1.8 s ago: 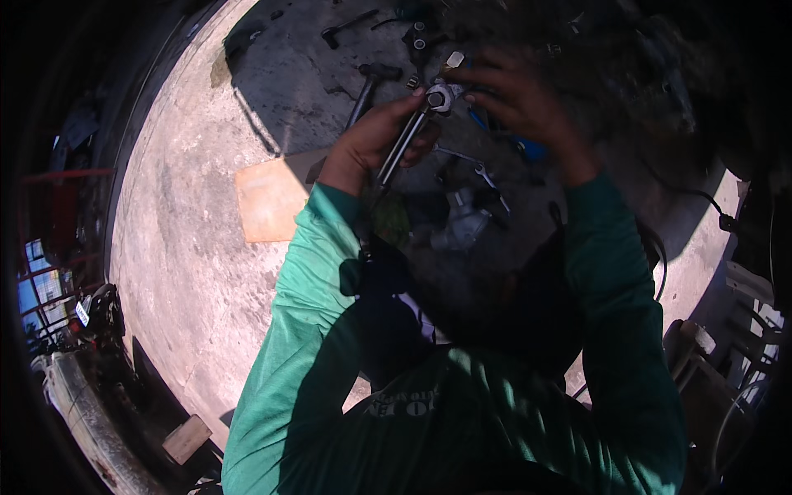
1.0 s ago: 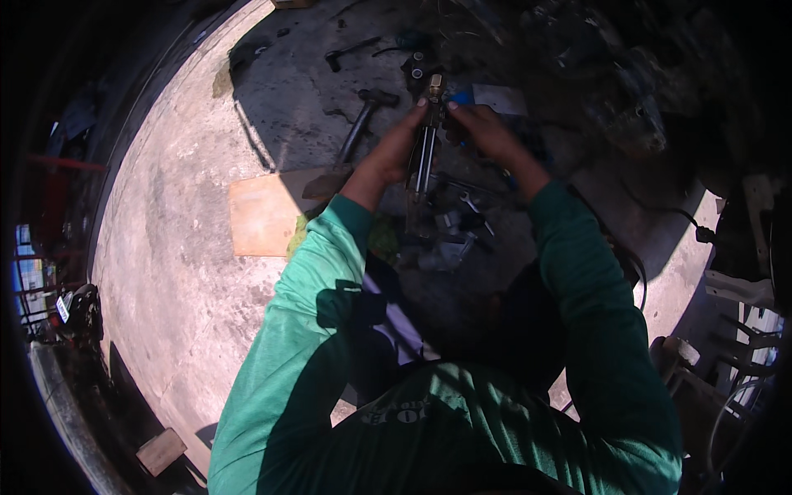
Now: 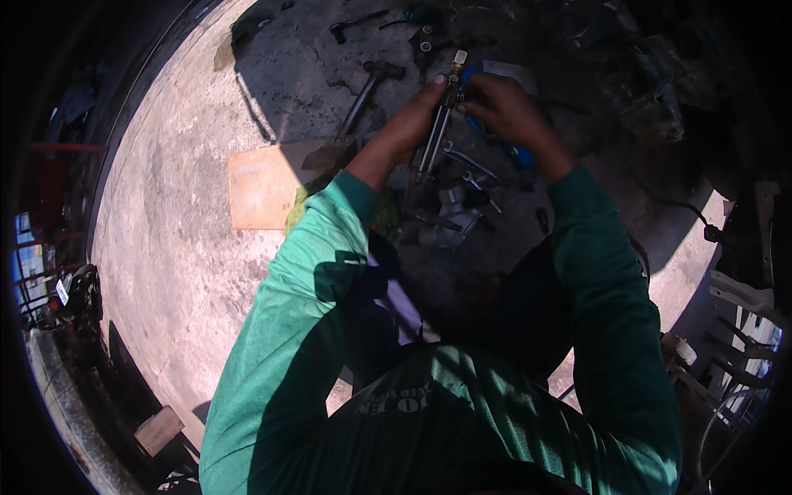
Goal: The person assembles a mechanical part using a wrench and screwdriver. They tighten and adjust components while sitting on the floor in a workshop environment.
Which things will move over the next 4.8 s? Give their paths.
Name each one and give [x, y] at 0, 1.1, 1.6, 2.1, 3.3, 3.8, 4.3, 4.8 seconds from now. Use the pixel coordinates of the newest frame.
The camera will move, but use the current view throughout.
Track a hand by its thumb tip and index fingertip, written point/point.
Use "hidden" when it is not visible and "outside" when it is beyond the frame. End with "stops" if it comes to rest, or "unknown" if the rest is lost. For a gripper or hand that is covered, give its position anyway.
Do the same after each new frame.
metal gas cutting torch with brass fitting: [438, 129] [426, 113] [417, 112] [378, 103] [366, 106] [374, 97] [407, 89] [415, 92]
small metal valve cap nut: [458, 106] [455, 88] [453, 92] [451, 80] [439, 104] hidden hidden hidden
left hand: [438, 75]/[456, 99] [394, 55]/[451, 87] [391, 55]/[434, 86] [347, 48]/[394, 72] [340, 61]/[377, 87] [342, 55]/[383, 81] [396, 45]/[416, 55] [398, 43]/[415, 48]
right hand: [455, 102]/[467, 94] [467, 87]/[458, 90] [468, 90]/[452, 95] [451, 76]/[451, 82] [433, 105]/[438, 102] [396, 70]/[400, 66] [415, 70]/[428, 53] [419, 79]/[437, 54]

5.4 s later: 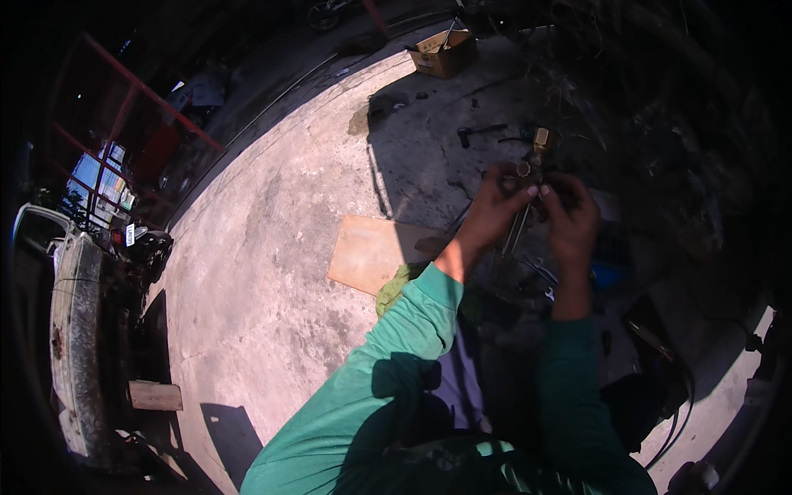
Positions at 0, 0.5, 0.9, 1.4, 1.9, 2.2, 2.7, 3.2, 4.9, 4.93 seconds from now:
metal gas cutting torch with brass fitting: [525, 202] [514, 206] [511, 207] [513, 211] [511, 216] [504, 218] [478, 200] [484, 207] [501, 212] [501, 213]
left hand: [532, 186]/[520, 170] [524, 195]/[510, 171] [522, 196]/[507, 166] [530, 200]/[515, 175] [526, 203]/[514, 176] [521, 205]/[511, 181] [488, 178]/[478, 162] [492, 181]/[492, 159] [511, 188]/[508, 171] [511, 188]/[509, 173]
right hand: [544, 184]/[548, 175] [536, 186]/[539, 180] [536, 186]/[536, 184] [540, 187]/[541, 185] [538, 196]/[539, 192] [534, 200]/[537, 197] [552, 195]/[545, 194] [535, 194]/[526, 182] [553, 186]/[531, 185] [554, 187]/[531, 186]

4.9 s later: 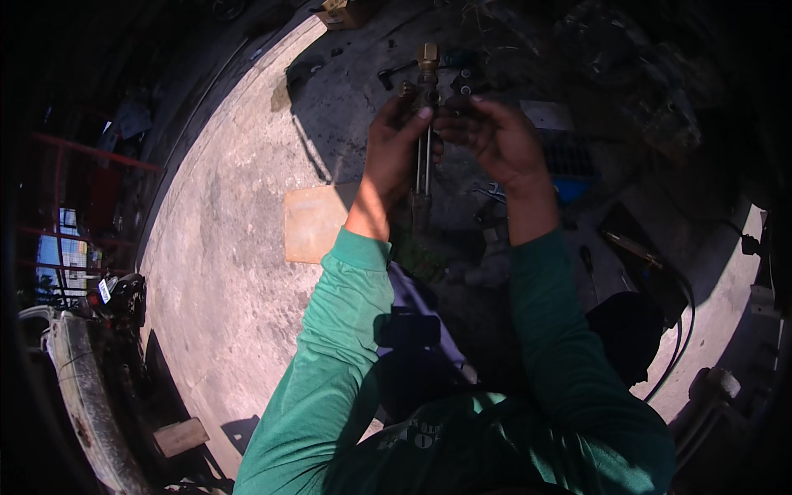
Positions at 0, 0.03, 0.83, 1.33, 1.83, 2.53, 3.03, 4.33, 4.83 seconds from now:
metal gas cutting torch with brass fitting: [424, 141] [425, 142] [424, 139] [425, 140] [428, 142] [435, 150] [436, 154] [451, 147] [441, 152]
left hand: [429, 111]/[424, 95] [428, 111]/[425, 96] [418, 107]/[427, 97] [419, 108]/[430, 98] [428, 110]/[433, 99] [449, 123]/[449, 110] [448, 126]/[448, 114] [464, 142]/[448, 116] [465, 145]/[453, 125]
right hand: [480, 98]/[453, 103] [480, 99]/[452, 103] [474, 108]/[451, 100] [466, 111]/[451, 100] [464, 105]/[456, 99] [456, 108]/[457, 110] [456, 109]/[455, 112] [477, 126]/[464, 115] [470, 129]/[465, 119]

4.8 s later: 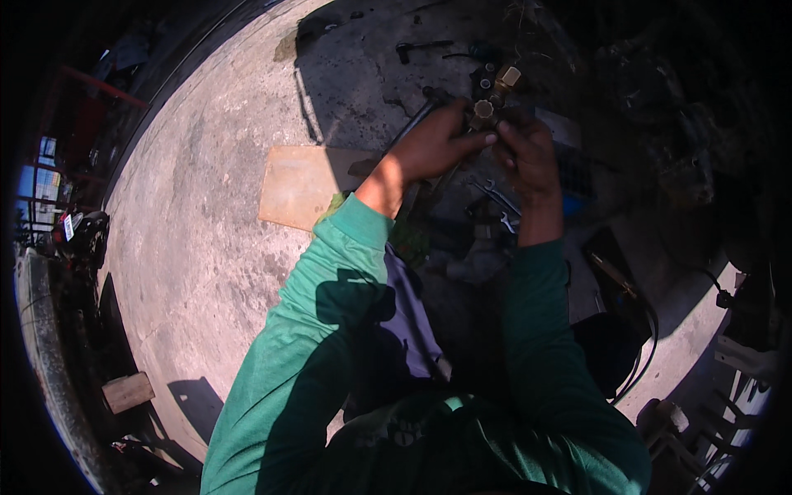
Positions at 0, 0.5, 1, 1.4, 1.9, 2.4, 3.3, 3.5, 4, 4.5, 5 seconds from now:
metal gas cutting torch with brass fitting: [464, 141] [459, 133] [438, 125] [406, 124] [412, 111] [413, 116] [456, 105] [463, 103] [477, 109] [463, 112] [453, 113]
small metal valve cap nut: hidden hidden hidden hidden hidden hidden hidden hidden [485, 82] [480, 83] [467, 79]
left hand: [492, 140]/[480, 117] [480, 127]/[463, 100] [444, 91]/[454, 95] [410, 89]/[416, 89] [400, 80]/[418, 89] [404, 84]/[424, 88] [428, 67]/[454, 64] [430, 68]/[457, 61] [463, 81]/[477, 73] [449, 87]/[456, 70] [441, 93]/[443, 65]
right hand: [500, 126]/[497, 115] [490, 118]/[488, 114] [477, 126]/[478, 131] [471, 171]/[469, 170] [437, 200]/[435, 196] [449, 198]/[450, 195] [441, 128]/[478, 88] [451, 126]/[497, 81] [467, 117]/[498, 83] [452, 118]/[465, 88] [438, 121]/[454, 83]

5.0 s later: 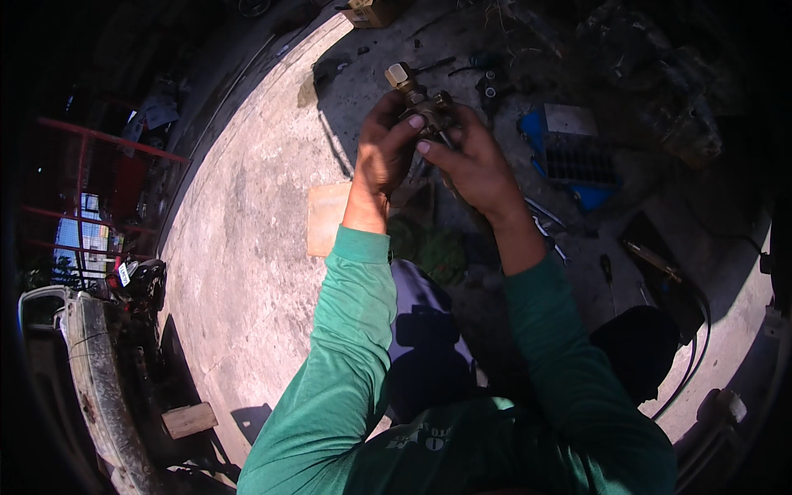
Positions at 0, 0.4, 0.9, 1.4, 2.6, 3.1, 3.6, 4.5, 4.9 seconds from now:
metal gas cutting torch with brass fitting: [437, 134] [439, 135] [440, 137] [439, 140] [409, 144] [425, 130] [426, 146] [409, 141] [436, 135]
small metal valve cap nut: [442, 99] [440, 101] [442, 103] hidden hidden hidden hidden [426, 104] hidden
left hand: [419, 119]/[420, 91] [417, 121]/[416, 94] [419, 119]/[420, 97] [408, 110]/[416, 98] [392, 106]/[389, 101] [409, 121]/[434, 125] [413, 133]/[420, 143] [427, 141]/[426, 142] [445, 143]/[438, 140]
right hand: [422, 145]/[434, 105] [420, 149]/[428, 112] [420, 146]/[422, 113] [421, 154]/[445, 113] [405, 158]/[408, 164] [438, 112]/[425, 115] [440, 119]/[424, 124] [552, 216]/[553, 211] [553, 219]/[557, 210]

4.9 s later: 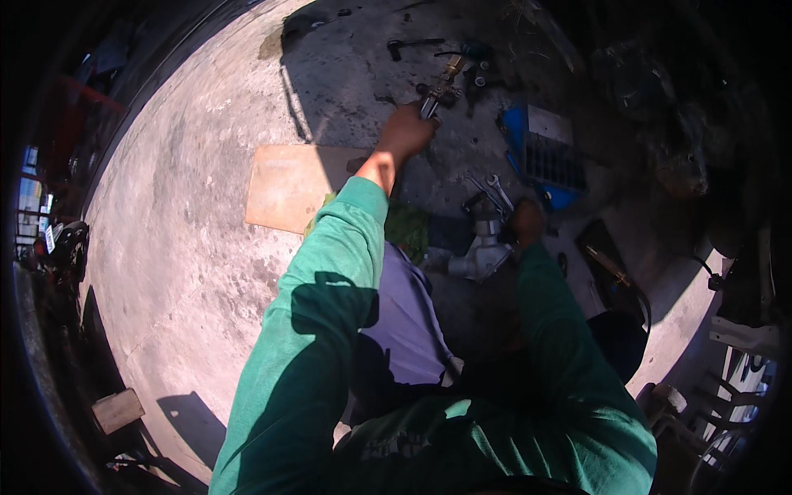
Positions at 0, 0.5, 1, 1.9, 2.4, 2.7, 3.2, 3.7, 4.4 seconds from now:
metal gas cutting torch with brass fitting: [428, 109] [430, 109] [433, 116] [432, 121] [430, 135] [431, 139] [441, 139] [439, 140] [448, 145]
long steel combination wrench: [506, 198] [513, 183] [482, 122] [470, 128] hidden hidden hidden hidden hidden
small metal valve cap nut: hidden hidden hidden [448, 105] [444, 101] [447, 105] [464, 105] [461, 105] [474, 114]
left hand: [438, 119]/[426, 115] [439, 121]/[421, 121] [444, 129]/[423, 127] [440, 133]/[422, 128] [436, 107]/[440, 135] [441, 106]/[444, 135] [460, 106]/[453, 138] [458, 107]/[454, 135] [473, 115]/[463, 136]
right hand: [512, 214]/[518, 205] [507, 196]/[517, 188] [482, 141]/[484, 131] [476, 148]/[478, 138] [491, 162]/[494, 161] [462, 125]/[462, 121] [476, 126]/[473, 122] [469, 124]/[467, 125] [477, 132]/[478, 130]

